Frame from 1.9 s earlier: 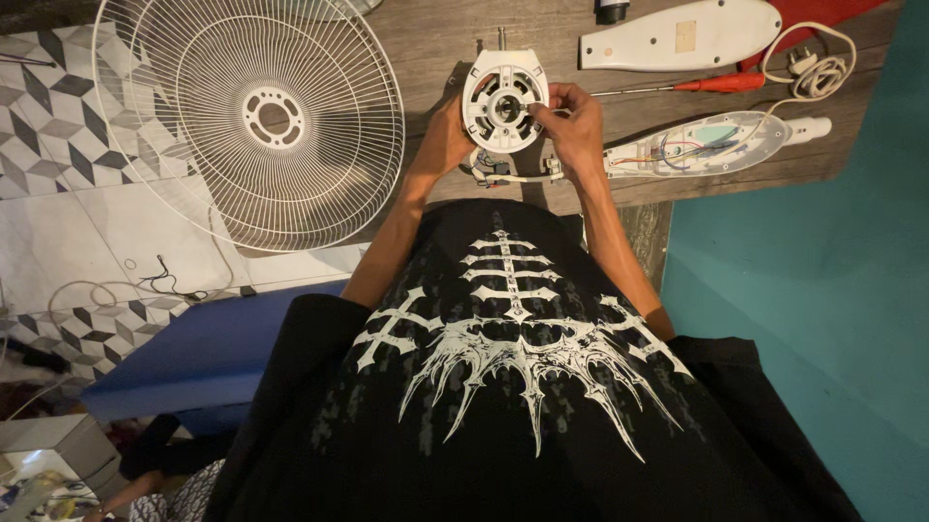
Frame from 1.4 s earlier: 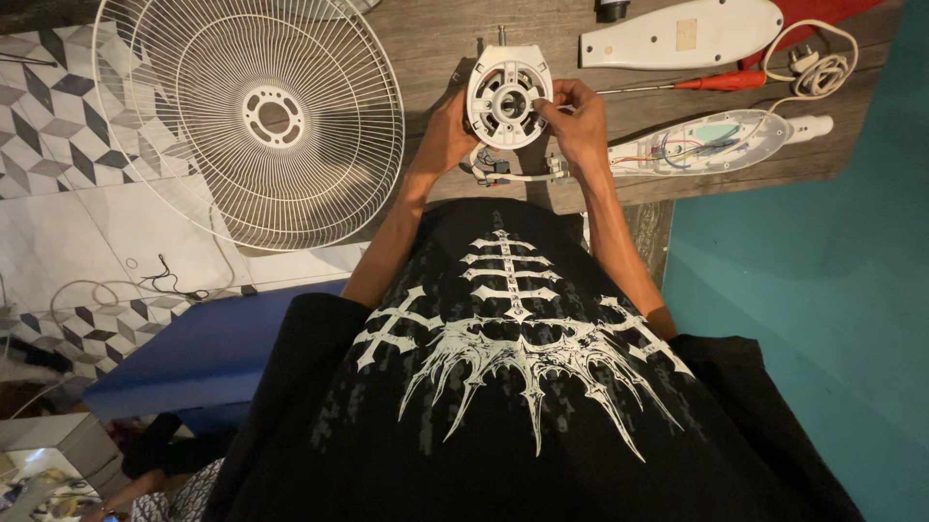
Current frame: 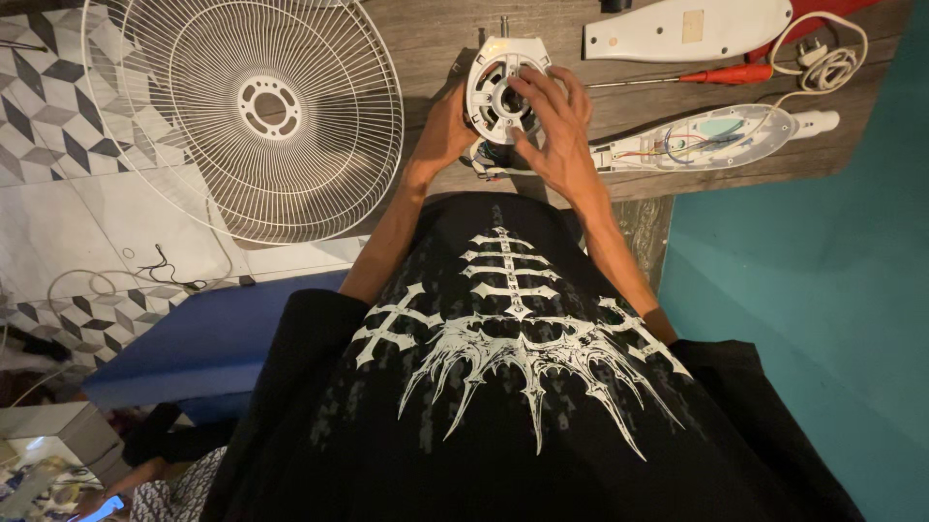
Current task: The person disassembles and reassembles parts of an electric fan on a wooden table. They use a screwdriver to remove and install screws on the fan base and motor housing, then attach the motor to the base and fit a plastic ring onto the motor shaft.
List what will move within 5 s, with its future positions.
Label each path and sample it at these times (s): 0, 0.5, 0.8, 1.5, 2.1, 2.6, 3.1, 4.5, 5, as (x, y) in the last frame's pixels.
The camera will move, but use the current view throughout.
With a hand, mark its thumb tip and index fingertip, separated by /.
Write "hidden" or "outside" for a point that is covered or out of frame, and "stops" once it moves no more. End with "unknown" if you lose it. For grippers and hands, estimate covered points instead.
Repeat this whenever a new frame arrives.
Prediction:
small metal screw: hidden hidden hidden hidden hidden hidden (540, 119) (527, 112) (517, 116)
left hand: (501, 125)/(488, 78) (498, 126)/(488, 80) (499, 125)/(488, 81) (495, 123)/(482, 79) (493, 121)/(477, 63) (502, 118)/(488, 66) stops
right hand: (512, 137)/(516, 81) (511, 129)/(537, 68) (516, 128)/(541, 67) (565, 27)/(568, 14) outside outside (545, 120)/(544, 112) (532, 114)/(540, 108) (524, 131)/(523, 114)

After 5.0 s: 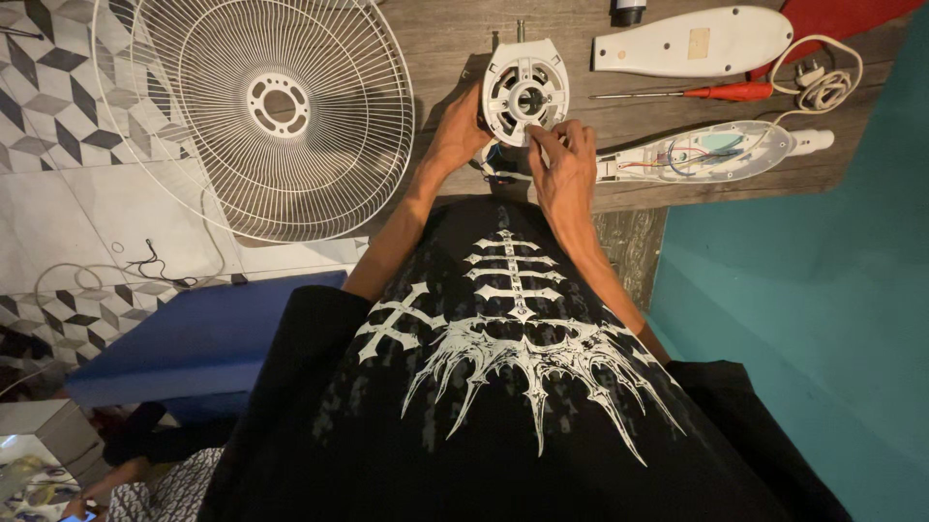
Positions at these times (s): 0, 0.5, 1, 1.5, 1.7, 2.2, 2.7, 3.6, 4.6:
left hand: (509, 123)/(499, 77) (508, 126)/(498, 76) (510, 129)/(497, 73) (510, 129)/(498, 70) (510, 118)/(500, 66) (510, 121)/(497, 62) (507, 117)/(496, 62) (504, 114)/(494, 59) (511, 122)/(507, 66)
right hand: (533, 144)/(533, 127) (534, 142)/(530, 128) (534, 143)/(530, 123) (533, 142)/(527, 121) (528, 146)/(529, 117) (531, 155)/(527, 115) (578, 57)/(576, 51) outside (524, 110)/(526, 96)

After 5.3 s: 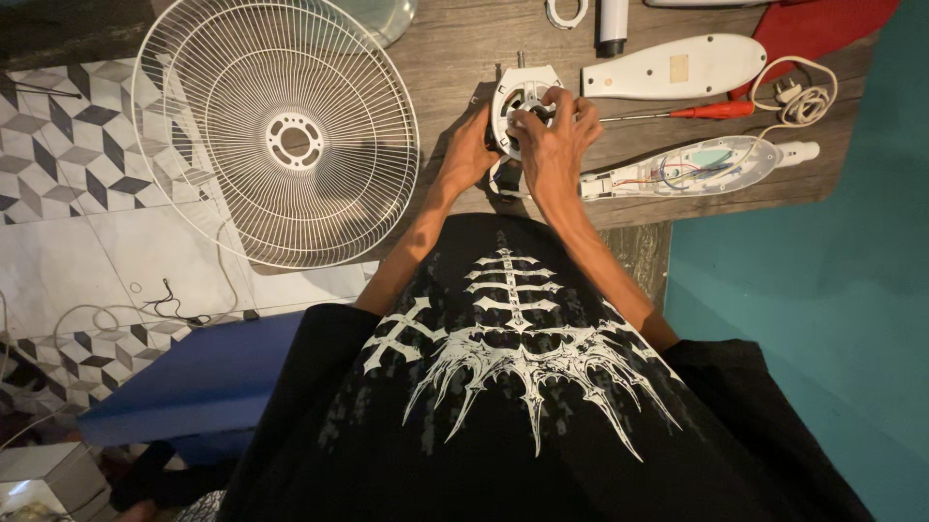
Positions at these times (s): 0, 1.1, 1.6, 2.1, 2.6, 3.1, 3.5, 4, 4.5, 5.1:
white fan motor housing: (527, 112) (529, 114) (523, 112) (489, 105) (484, 105) (497, 100) (499, 99) (503, 98) (508, 102) (526, 109)
red-handled screwdriver: (700, 112) (700, 112) (700, 112) (663, 109) (779, 71) (669, 65) (668, 63) (639, 70) (601, 78) (649, 74)
left hand: (498, 152)/(498, 96) (501, 149)/(501, 99) (514, 151)/(500, 98) (488, 136)/(475, 87) (482, 135)/(468, 90) (494, 138)/(479, 81) (498, 149)/(480, 81) (500, 146)/(482, 81) (504, 149)/(491, 93) (513, 145)/(500, 91)
right hand: (516, 132)/(517, 117) (521, 155)/(512, 125) (685, 112)/(690, 109) (689, 79)/(727, 80) (778, 80)/(878, 52) (672, 61)/(789, 26) (675, 62)/(788, 28) (626, 69)/(719, 18) (588, 94)/(635, 38) (627, 71)/(716, 34)

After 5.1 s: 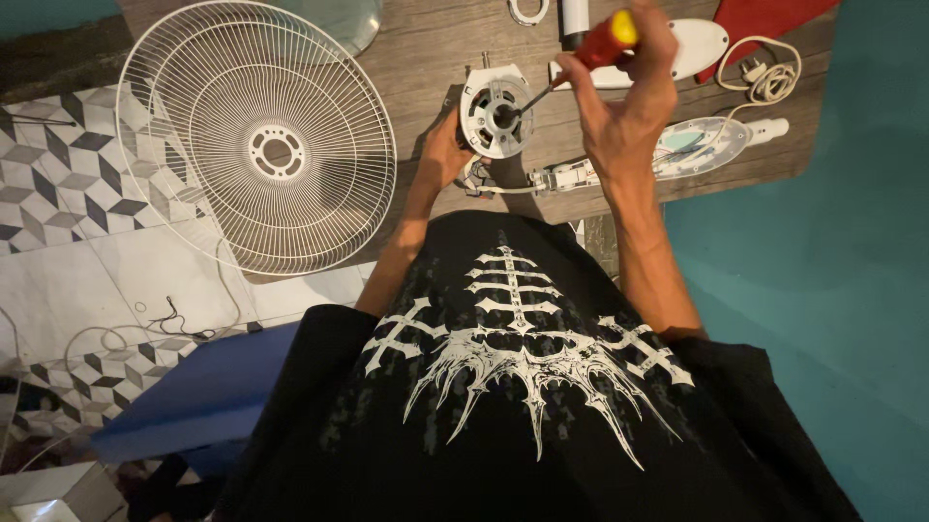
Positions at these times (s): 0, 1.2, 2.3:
red-handled screwdriver: (584, 61) (598, 86) (599, 86)
right hand: (566, 61)/(635, 14) (599, 92)/(624, 44) (608, 97)/(621, 49)

